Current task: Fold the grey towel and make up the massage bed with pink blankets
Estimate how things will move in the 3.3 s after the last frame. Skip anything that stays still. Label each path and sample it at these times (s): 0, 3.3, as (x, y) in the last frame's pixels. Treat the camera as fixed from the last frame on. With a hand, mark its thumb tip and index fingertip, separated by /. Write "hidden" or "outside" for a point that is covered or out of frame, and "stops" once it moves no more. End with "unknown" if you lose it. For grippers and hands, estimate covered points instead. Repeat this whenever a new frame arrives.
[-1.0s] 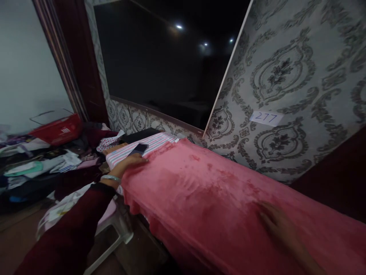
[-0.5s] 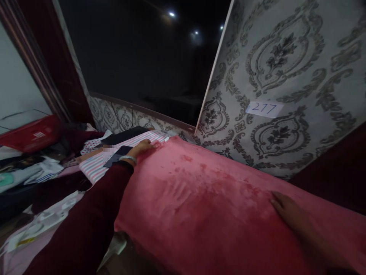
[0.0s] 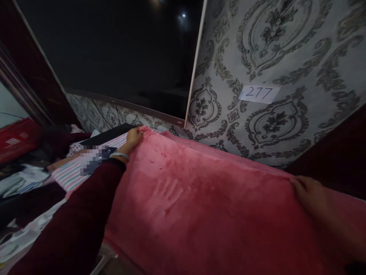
pink plush blanket: (269, 229) (232, 190)

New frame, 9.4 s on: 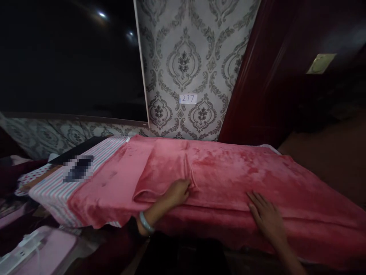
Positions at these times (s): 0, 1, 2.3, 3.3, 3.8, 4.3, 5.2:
pink plush blanket: hidden (219, 171) (227, 172) (228, 176) (228, 175) stops
right hand: (251, 205)/(247, 194) (183, 149)/(185, 142) unknown

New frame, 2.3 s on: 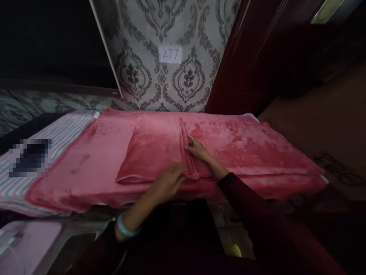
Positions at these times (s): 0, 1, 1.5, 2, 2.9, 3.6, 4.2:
left hand: (180, 176)/(186, 171) (145, 167)/(149, 162) (179, 182)/(180, 165) (182, 175)/(186, 168) (163, 172)/(163, 159) (146, 168)/(147, 169) (169, 151)/(171, 152)

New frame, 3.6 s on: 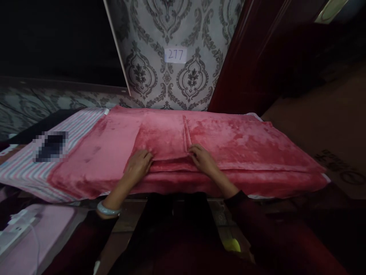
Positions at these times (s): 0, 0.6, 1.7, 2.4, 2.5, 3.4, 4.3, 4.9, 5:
left hand: (151, 159)/(152, 161) (173, 145)/(175, 146) (172, 148)/(175, 149) (181, 156)/(183, 156) (181, 155)/(183, 155) (183, 164)/(186, 159) (147, 162)/(150, 161) (145, 165)/(148, 159) (144, 164)/(148, 159)
right hand: (191, 154)/(187, 154) (193, 167)/(191, 156) (190, 157)/(188, 157) (193, 163)/(189, 165) (194, 164)/(190, 164) (196, 163)/(191, 158) stops

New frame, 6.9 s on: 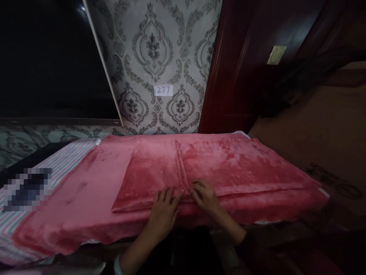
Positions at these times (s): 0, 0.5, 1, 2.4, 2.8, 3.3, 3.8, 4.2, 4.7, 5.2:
left hand: (176, 206)/(182, 192) (181, 207)/(189, 193) (187, 210)/(191, 196) (151, 162)/(150, 155) (151, 151)/(148, 146) (177, 149)/(177, 143) (179, 148)/(177, 143) (182, 153)/(178, 146) (180, 156)/(178, 150) (169, 193)/(169, 178)
right hand: (192, 187)/(187, 187) (166, 153)/(168, 143) (167, 151)/(171, 145) (170, 192)/(172, 178) (171, 194)/(172, 178) (169, 193)/(171, 176) (169, 193)/(172, 177) (169, 191)/(172, 176) (172, 188)/(173, 175) (173, 188)/(174, 176)

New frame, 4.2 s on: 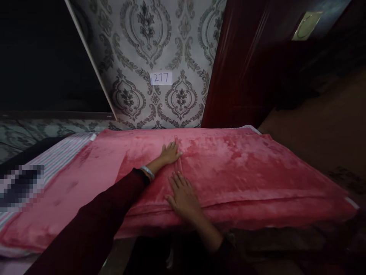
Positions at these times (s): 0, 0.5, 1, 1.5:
left hand: (181, 151)/(178, 142) (178, 155)/(177, 147) (164, 197)/(165, 179) (163, 195)/(164, 180)
right hand: (164, 195)/(168, 177) (167, 192)/(170, 176) (169, 191)/(171, 176) (162, 179)/(164, 165)

